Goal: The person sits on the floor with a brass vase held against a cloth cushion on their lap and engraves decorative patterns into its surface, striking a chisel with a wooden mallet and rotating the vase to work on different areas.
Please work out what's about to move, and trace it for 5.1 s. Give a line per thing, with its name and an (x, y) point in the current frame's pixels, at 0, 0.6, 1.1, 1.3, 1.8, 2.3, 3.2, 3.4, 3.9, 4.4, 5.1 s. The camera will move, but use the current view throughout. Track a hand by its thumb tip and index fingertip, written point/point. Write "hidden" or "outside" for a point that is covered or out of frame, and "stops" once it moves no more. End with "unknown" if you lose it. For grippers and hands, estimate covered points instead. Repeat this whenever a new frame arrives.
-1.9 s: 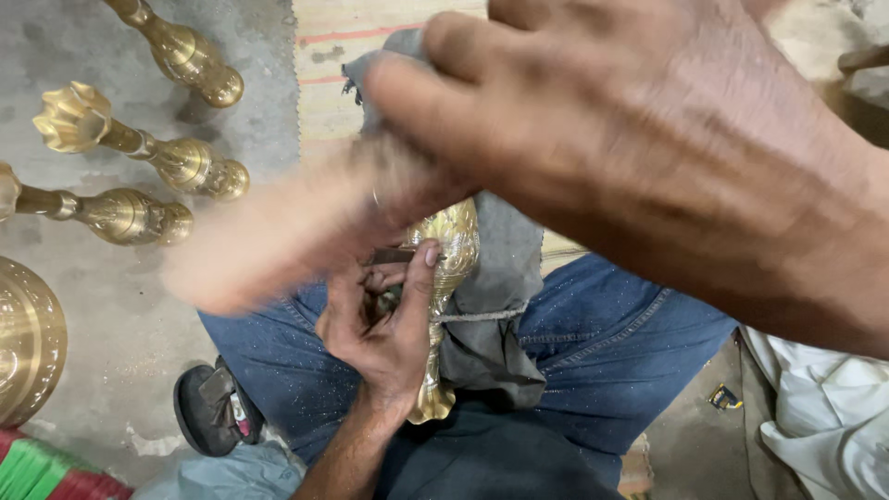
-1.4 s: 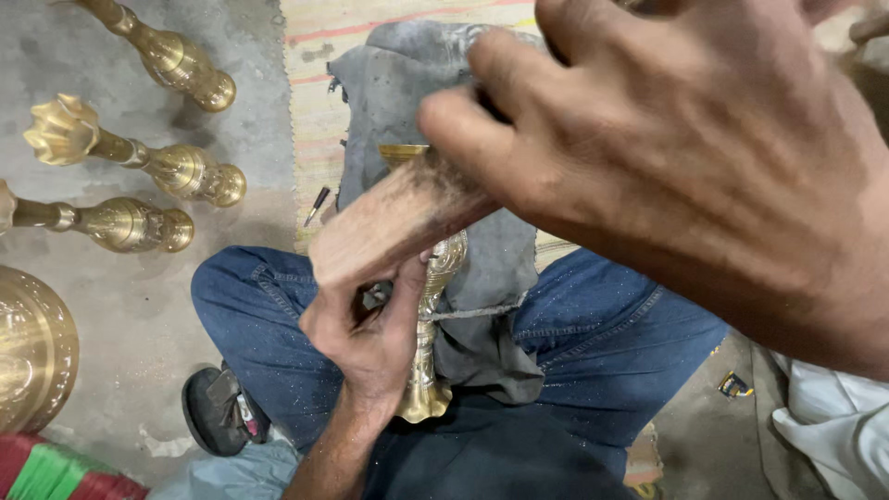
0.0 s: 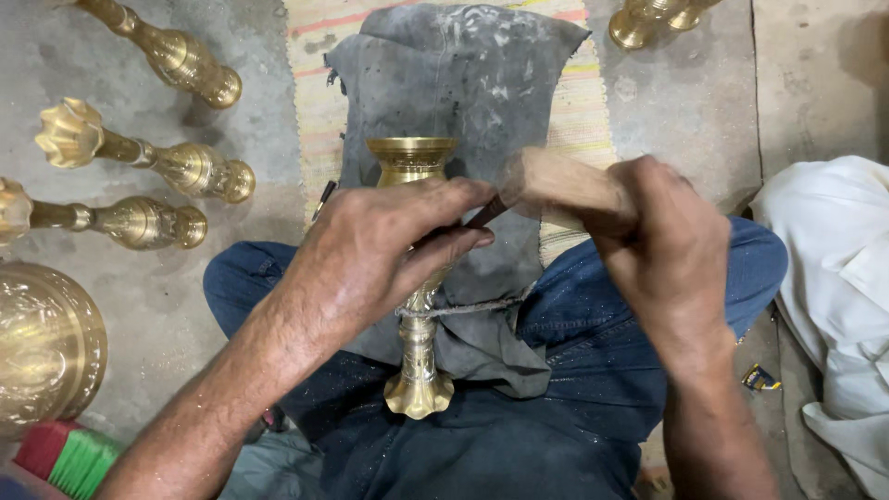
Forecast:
wooden block mallet: (583, 192) (595, 248) (667, 249) (663, 258) (603, 214) (505, 230) (595, 154) (606, 170) (642, 222) (705, 262) (628, 254)
dark metal chisel: (483, 215) (523, 235) (522, 230) (528, 258) (486, 224) (472, 214) (448, 195) (490, 208) (514, 211) (524, 249) (520, 246)
left hand: (480, 252)/(486, 201) (498, 266)/(526, 223) (492, 263)/(524, 224) (501, 275)/(547, 246) (472, 254)/(475, 218) (435, 266)/(391, 234) (448, 231)/(453, 185) (472, 245)/(496, 194) (490, 246)/(521, 211) (495, 273)/(537, 243) (490, 268)/(524, 233)
right hand: (596, 210)/(629, 183) (583, 240)/(608, 232) (603, 237)/(614, 254) (591, 245)/(612, 253) (607, 218)/(646, 190) (571, 167)/(586, 157) (550, 204)/(584, 164) (563, 221)/(605, 175) (599, 229)/(638, 213) (621, 229)/(650, 238) (622, 229)/(641, 236)

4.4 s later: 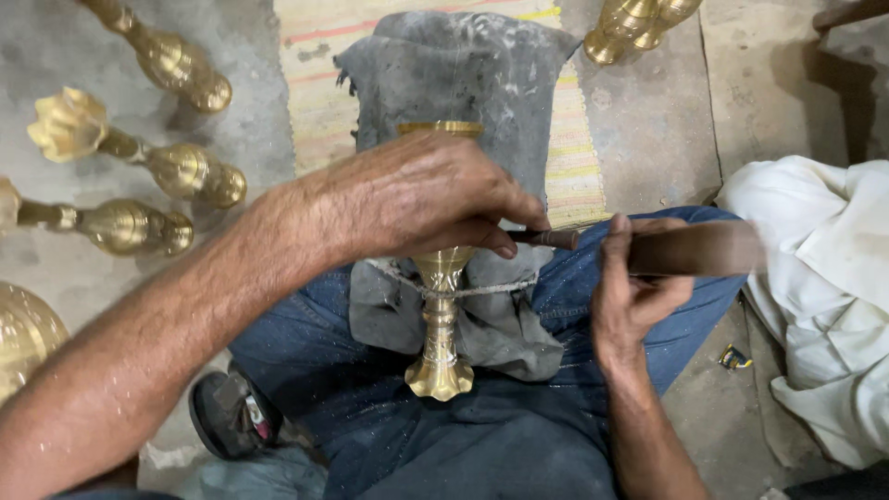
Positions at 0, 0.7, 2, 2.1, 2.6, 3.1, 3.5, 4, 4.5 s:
wooden block mallet: (688, 250) (619, 246) (676, 259) (685, 250) (612, 250) (563, 168) (434, 128) (342, 190) (315, 182)
dark metal chisel: (533, 237) (529, 235) (525, 245) (526, 241) (521, 237) (445, 204) (423, 193) (395, 223) (390, 216)
left hand: (507, 261)/(545, 232) (502, 257)/(531, 224) (497, 264)/(528, 230) (493, 258)/(521, 227) (493, 260)/(520, 228) (461, 221)/(463, 181) (441, 213)/(419, 179) (414, 220)/(396, 216) (428, 219)/(406, 229)
right hand: (610, 224)/(638, 231) (613, 223)/(631, 228) (657, 205)/(685, 206) (635, 212)/(665, 214) (630, 210)/(656, 214) (610, 156)/(640, 137) (556, 114)/(560, 58) (481, 87)/(485, 58) (472, 84)/(484, 53)

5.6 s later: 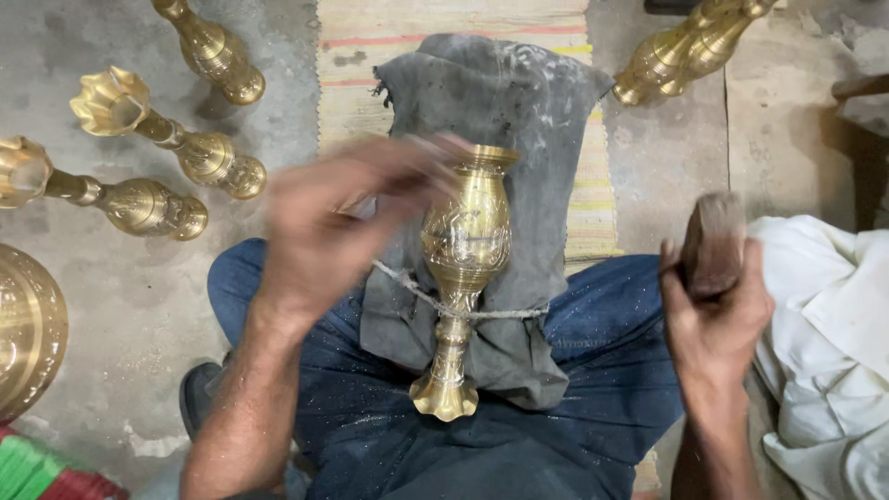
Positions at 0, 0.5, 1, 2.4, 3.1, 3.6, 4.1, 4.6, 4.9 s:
engraved brass vase: (461, 272) (461, 272) (460, 266) (458, 254) (457, 250) (457, 253) (453, 237) (473, 245) (460, 178)
wooden block mallet: (714, 247) (567, 436) stops
dark metal chisel: (417, 175) (340, 187) (367, 189) (331, 210) (400, 318) (357, 309) (307, 297) (247, 284) outside
grey rope loop: (467, 314) (467, 314) (467, 314) (467, 314) (460, 321) (451, 404) (457, 375) (445, 341) (445, 341)
left hand: (439, 192)/(445, 176) (362, 179)/(354, 166) (385, 183)/(375, 168) (332, 206)/(333, 201) (440, 313)/(414, 315) (444, 424)/(435, 406) (443, 389)/(441, 373) (275, 255)/(278, 282) outside
right hand: (667, 260)/(704, 251) (555, 283)/(585, 216) (459, 157)/(467, 166) (482, 128)/(481, 132) (478, 116)/(475, 123) (473, 119)/(471, 122) (489, 108)/(486, 111) (614, 252)/(620, 250) (475, 325)/(470, 304)

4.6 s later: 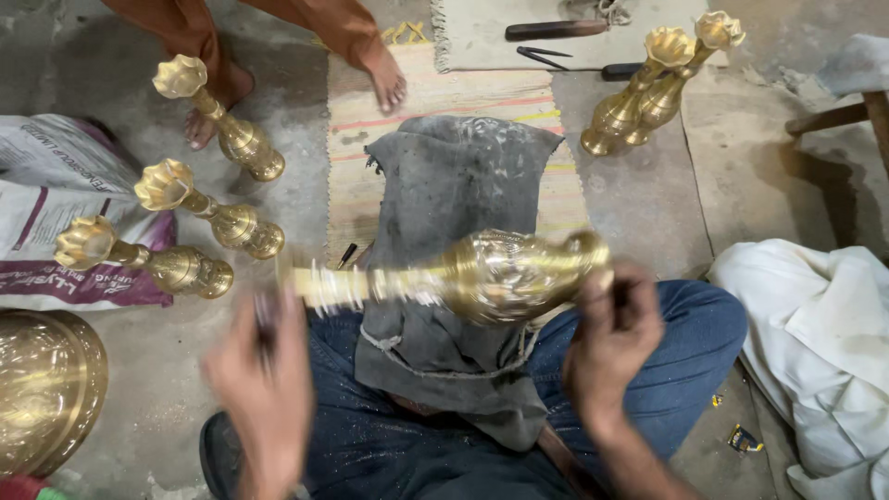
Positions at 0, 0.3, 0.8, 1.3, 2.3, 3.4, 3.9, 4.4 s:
engraved brass vase: (458, 281) (445, 225) (439, 211) (445, 214) (445, 214) (445, 228) stops
dark metal chisel: (265, 328) (385, 92) (422, 91) (388, 376) (382, 331) (351, 319) (367, 279) (372, 298)
grey rope loop: (447, 375) (447, 375) (447, 375) (450, 372) (442, 318) (418, 312) (433, 294) (433, 294)
left hand: (290, 301)/(292, 326) (418, 86)/(404, 84) (454, 86)/(440, 73) (415, 375)/(408, 348) (411, 320)/(406, 304) (364, 320)/(359, 300) (374, 290)/(366, 263) (366, 304)/(365, 279)
right hand: (590, 281)/(597, 279) (473, 360)/(468, 341) (470, 337)/(460, 316) (503, 329)/(505, 305) (492, 327)/(489, 303) (437, 300)/(471, 206) (427, 307)/(461, 216) (430, 308)/(450, 209)

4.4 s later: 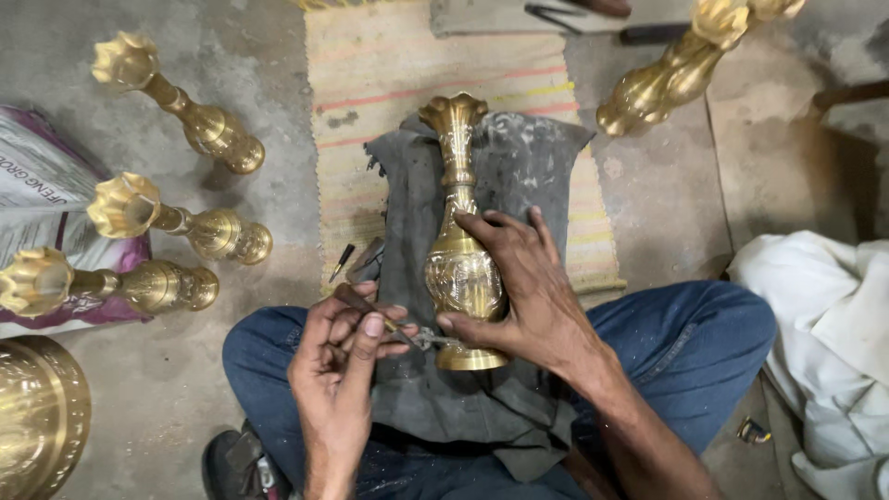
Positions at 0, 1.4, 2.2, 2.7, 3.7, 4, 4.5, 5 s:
wooden block mallet: (583, 476) (583, 476) (647, 376) (684, 318) (588, 247) (602, 219) (673, 221) (703, 243)
dark metal chisel: (378, 314) (388, 248) (385, 267) (448, 261) (496, 269) (505, 256) (510, 256) (513, 260)
left hand: (372, 322)/(368, 291) (415, 248)/(378, 212) (411, 275)/(386, 242) (467, 282)/(444, 240) (491, 294)/(490, 256) (495, 293)/(495, 247) (500, 294)/(504, 246) (503, 295)/(510, 249)
right hand: (443, 324)/(461, 214) (477, 341)/(466, 310) (552, 443)/(572, 413) (689, 362)/(719, 360) (609, 244)/(636, 231) (605, 262)/(632, 238) (610, 247)/(644, 228) (627, 243)/(655, 234)

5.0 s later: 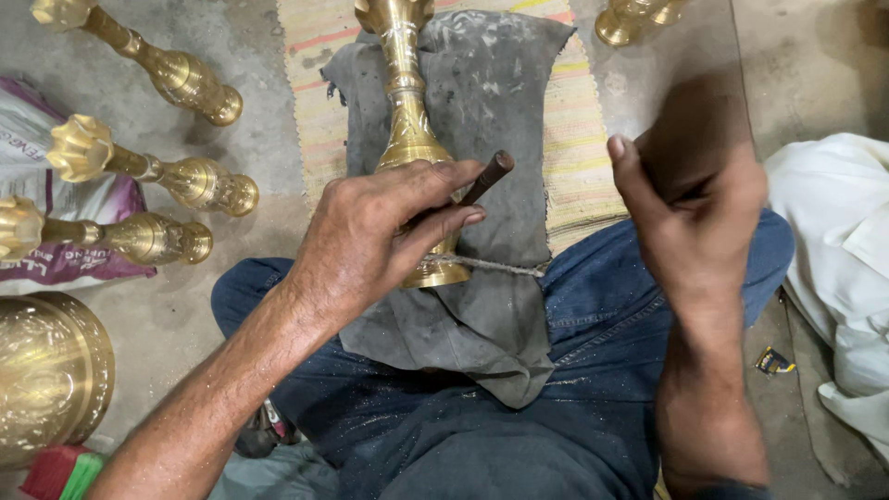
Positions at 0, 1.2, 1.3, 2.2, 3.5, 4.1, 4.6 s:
wooden block mallet: (688, 139) (576, 165) (693, 150) (665, 172) (625, 213) (629, 214) (510, 140)
dark metal chisel: (481, 183) (481, 191) (488, 188) (494, 195) (504, 205) (504, 206) (428, 186)
left hand: (473, 223)/(476, 172) (475, 226)/(480, 176) (473, 229)/(482, 172) (475, 230)/(492, 181) (468, 237)/(508, 183) (462, 236)/(503, 184) (442, 215)/(418, 171)
right hand: (611, 156)/(643, 141) (611, 182)/(637, 165) (619, 172)/(636, 164) (603, 202)/(640, 181) (598, 224)/(631, 207) (592, 226)/(628, 200) (563, 164)/(560, 129)

